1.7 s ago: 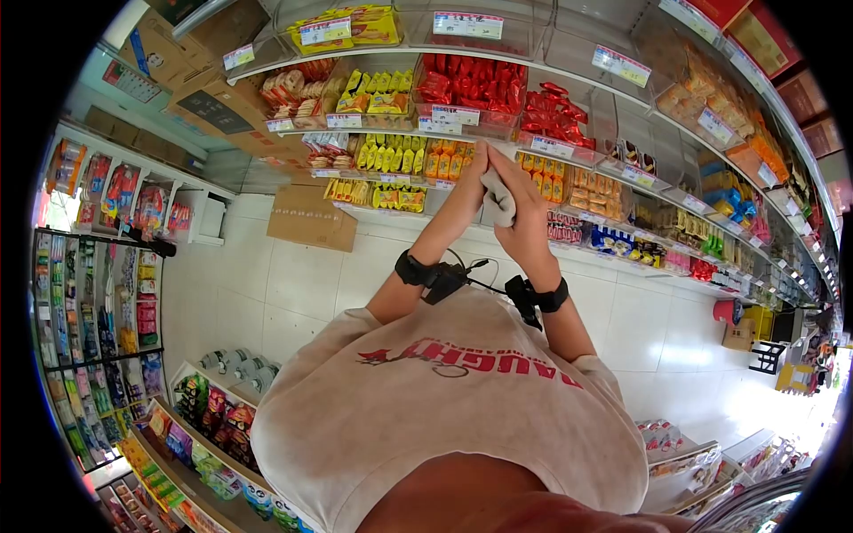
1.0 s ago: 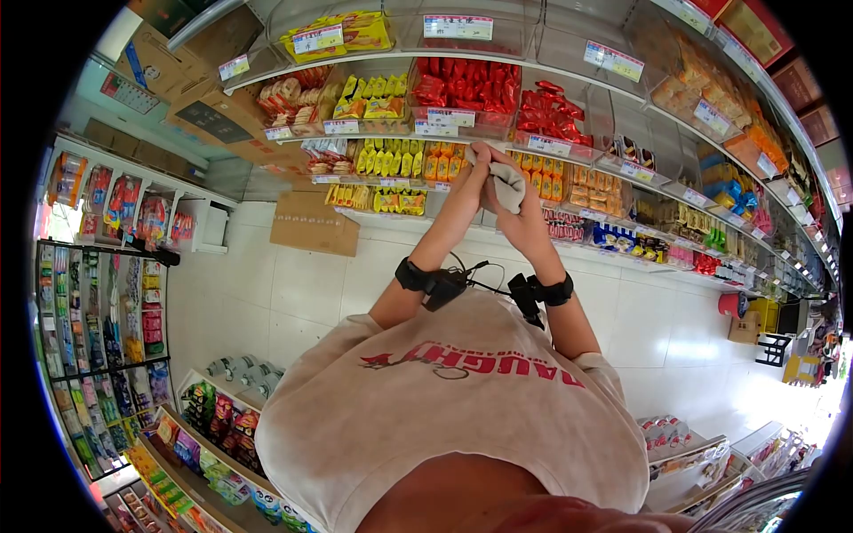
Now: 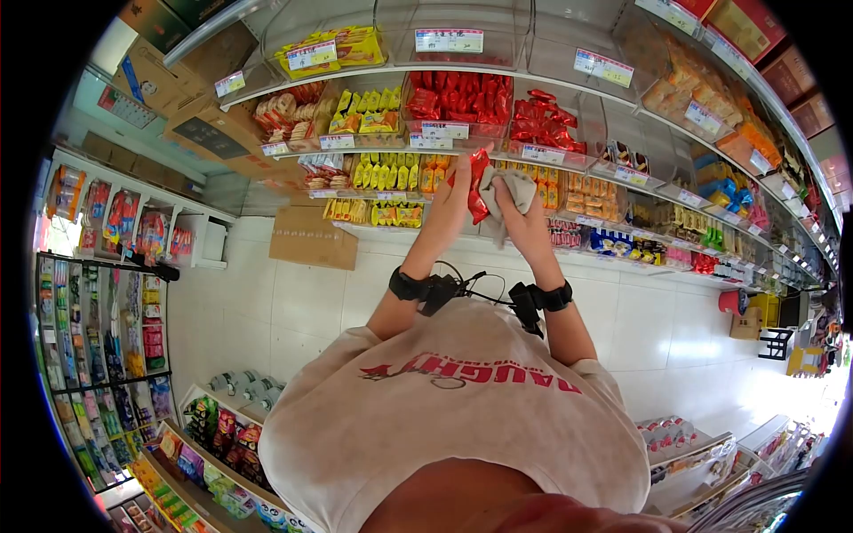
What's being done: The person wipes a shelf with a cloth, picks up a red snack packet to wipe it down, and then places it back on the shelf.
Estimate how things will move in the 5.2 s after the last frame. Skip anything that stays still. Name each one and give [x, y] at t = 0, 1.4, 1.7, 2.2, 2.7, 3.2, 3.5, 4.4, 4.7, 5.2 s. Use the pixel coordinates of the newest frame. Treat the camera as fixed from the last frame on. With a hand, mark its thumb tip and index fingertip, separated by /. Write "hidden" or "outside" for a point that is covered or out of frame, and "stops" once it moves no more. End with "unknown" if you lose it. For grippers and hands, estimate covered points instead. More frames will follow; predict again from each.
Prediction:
grey cleaning cloth: [509, 196] [543, 183] [534, 189] [542, 198] [537, 199] [493, 196] [480, 203] [557, 164] [583, 147] [607, 137]
red snack packet: [477, 184] [494, 182] [495, 178] [511, 177] [506, 213] [459, 195] [443, 211] [538, 142] [563, 130] [570, 132]
left hand: [465, 156]/[485, 152] [493, 183]/[480, 161] [496, 185]/[480, 163] [511, 196]/[514, 165] [513, 213]/[513, 196] [453, 203]/[454, 182] [438, 214]/[441, 196] [528, 129]/[531, 132] [555, 136]/[552, 130] [566, 134]/[561, 128]
right hand: [497, 184]/[494, 178] [537, 173]/[534, 168] [523, 181]/[523, 175] [538, 187]/[531, 179] [527, 186]/[522, 178] [492, 178]/[483, 176] [476, 189]/[478, 188] [550, 164]/[555, 150] [581, 143]/[582, 140] [599, 144]/[610, 129]

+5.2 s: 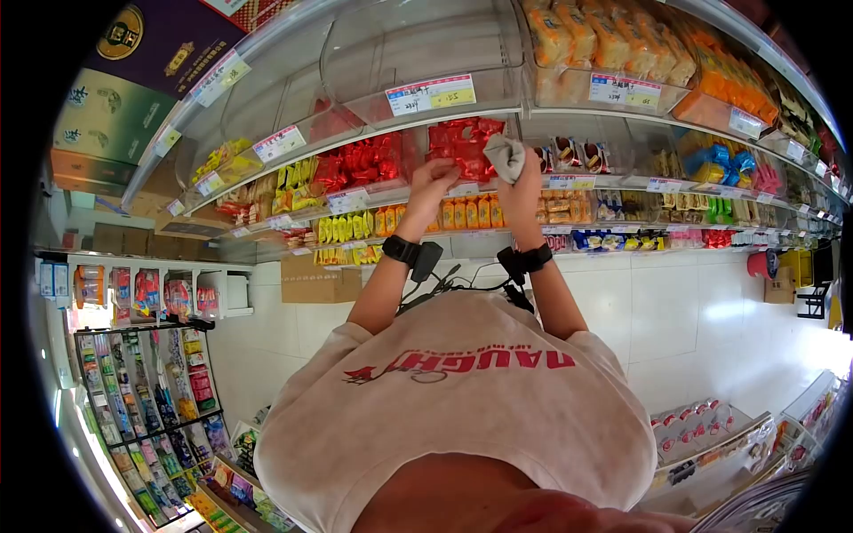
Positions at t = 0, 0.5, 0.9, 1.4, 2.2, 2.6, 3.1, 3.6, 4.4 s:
grey cleaning cloth: [505, 157] [464, 168] [438, 153] [341, 182] [337, 186] [359, 176] [334, 190] [301, 220] [358, 217]
red snack packet: hidden hidden hidden hidden [321, 171] [332, 179] [315, 206] [286, 219] [332, 217]
left hand: [459, 168]/[458, 158] [426, 177]/[438, 177] [333, 184]/[346, 179] [306, 177]/[308, 166] [327, 168]/[314, 160] [322, 176]/[317, 164] [305, 199]/[309, 186] [285, 209]/[286, 214] [336, 228]/[340, 210]
right hand: [497, 169]/[506, 145] [453, 179]/[468, 168] [429, 149]/[439, 140] [333, 185]/[338, 171] [329, 198]/[331, 179] [346, 173]/[360, 166] [319, 190]/[329, 182] [289, 215]/[300, 211] [339, 213]/[348, 197]

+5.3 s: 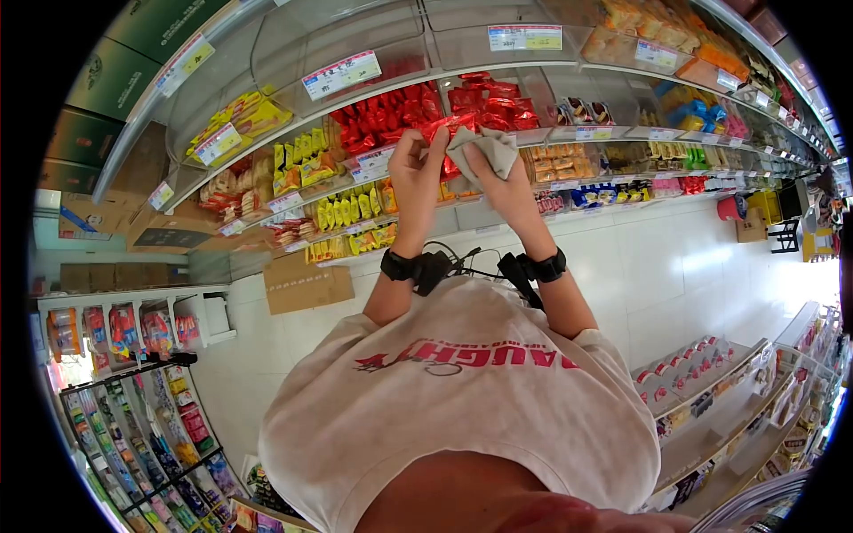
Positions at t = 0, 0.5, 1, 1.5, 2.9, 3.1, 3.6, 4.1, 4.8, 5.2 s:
grey cleaning cloth: [484, 153] [490, 161] [494, 154] [548, 143] [556, 173] [557, 166] [451, 199] [428, 189] [514, 136] [517, 113]
red snack packet: [448, 140] [449, 140] [449, 136] [455, 136] [524, 176] [523, 173] [409, 169] [383, 180] [477, 108] [487, 97]
left hand: [444, 134]/[435, 149] [437, 136]/[444, 130] [453, 138]/[447, 132] [459, 145]/[448, 122] [530, 188]/[519, 171] [520, 181]/[509, 166] [421, 163]/[428, 159] [383, 173]/[391, 167] [487, 118]/[486, 108] [501, 98]/[499, 93]
right hand: [475, 143]/[469, 142] [473, 160]/[478, 141] [477, 149]/[478, 145] [533, 139]/[534, 130] [550, 163]/[546, 153] [555, 149]/[545, 143] [441, 191]/[427, 169] [414, 186]/[415, 173] [506, 133]/[505, 123] [520, 125]/[520, 96]

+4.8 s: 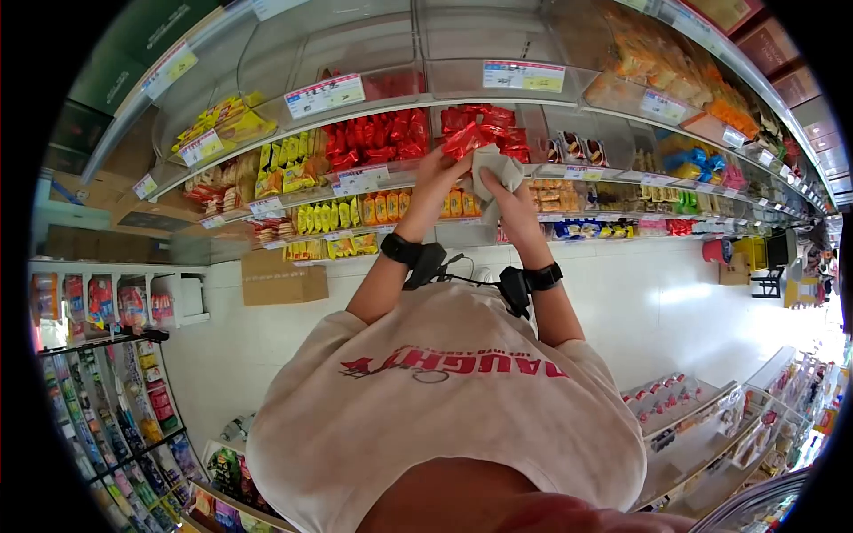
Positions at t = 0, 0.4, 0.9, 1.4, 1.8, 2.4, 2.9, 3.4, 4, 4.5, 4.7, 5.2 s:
grey cleaning cloth: [497, 176] [506, 149] [486, 146] [401, 154] [410, 143] [386, 176] [390, 175] [446, 182] [486, 192] [507, 212] [516, 225] [528, 259]
red snack packet: [462, 143] [477, 127] hidden hidden hidden hidden hidden hidden hidden hidden hidden hidden
red snack packet: hidden hidden hidden [408, 125] [370, 138] [356, 192] [356, 182] [403, 161] [441, 182] [463, 193] [477, 212] [493, 233]
left hand: [471, 155]/[473, 143] [492, 130]/[491, 124] [417, 127]/[408, 123] [386, 126]/[394, 122] [347, 141]/[354, 131] [356, 198]/[352, 185] [360, 191]/[350, 170] [409, 176]/[396, 147] [452, 192]/[451, 176] [469, 201]/[463, 187] [485, 213]/[485, 206] [479, 226]/[479, 207]
right hand: [489, 172]/[490, 160] [506, 162]/[511, 131] [478, 151]/[477, 136] [392, 158]/[393, 138] [407, 135]/[405, 132] [367, 165]/[374, 161] [365, 171]/[376, 159] [423, 175]/[432, 164] [473, 177]/[475, 170] [497, 200]/[495, 194] [499, 215]/[499, 205] [515, 254]/[513, 244]

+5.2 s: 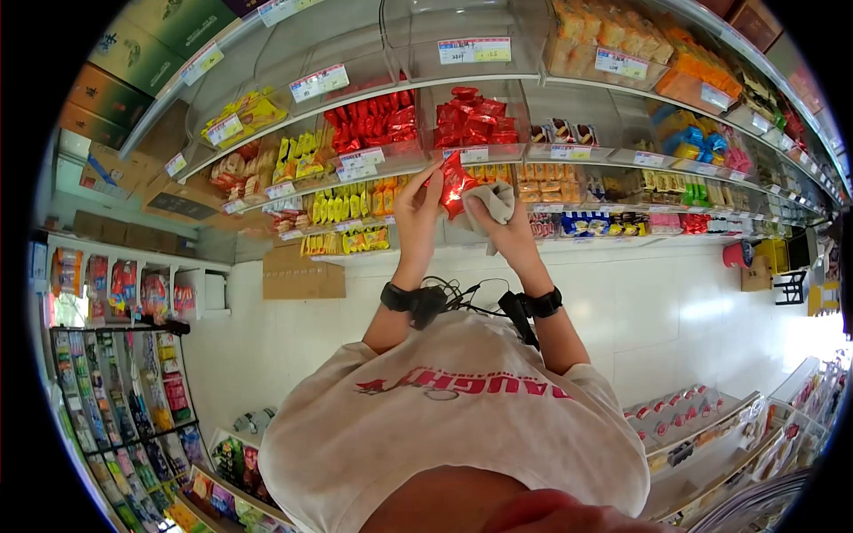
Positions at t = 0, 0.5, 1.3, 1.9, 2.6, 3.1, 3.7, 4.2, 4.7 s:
grey cleaning cloth: [489, 207] [470, 211] [458, 178] [435, 183] [386, 197] [345, 206] [373, 190] [455, 156] [477, 137]
red snack packet: [454, 184] [436, 184] [396, 180] [412, 159] [357, 187] [311, 199] [334, 200] [416, 155] [465, 124]
left hand: [440, 175]/[442, 162] [427, 187]/[424, 167] [397, 186]/[396, 158] [405, 176]/[394, 156] [348, 180]/[360, 178] [297, 190]/[310, 189] [331, 198]/[331, 193] [417, 159]/[424, 143] [469, 117]/[477, 107]
right hand: [474, 200]/[476, 195] [453, 206]/[455, 198] [441, 173]/[450, 166] [416, 174]/[428, 170] [367, 194]/[379, 188] [333, 208]/[341, 196] [362, 177]/[367, 175] [436, 154]/[440, 152] [474, 147]/[470, 113]

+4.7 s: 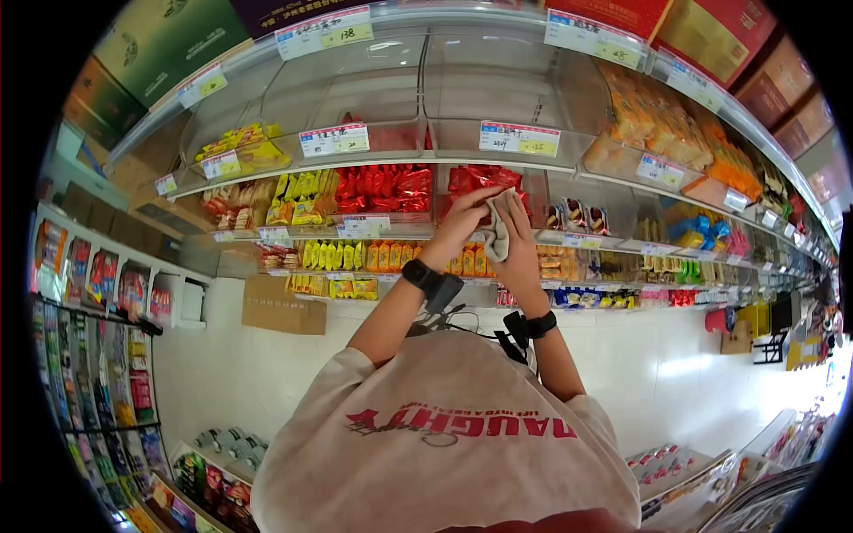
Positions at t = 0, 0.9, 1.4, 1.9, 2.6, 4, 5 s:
grey cleaning cloth: [498, 231] [408, 207] [431, 217] [430, 232] [358, 265] [504, 304] [569, 335]
red snack packet: hidden [415, 179] [419, 183] [390, 214] [327, 273] [453, 298] [527, 338]
left hand: [491, 203]/[501, 191] [411, 196]/[418, 182] [417, 202]/[414, 178] [380, 216]/[377, 207] [322, 269]/[316, 261] [451, 304]/[451, 280] [525, 328]/[520, 331]
right hand: [493, 239]/[496, 203] [395, 207]/[392, 203] [419, 211]/[422, 200] [419, 220]/[423, 213] [341, 260]/[350, 247] [503, 283]/[498, 274] [554, 328]/[555, 323]

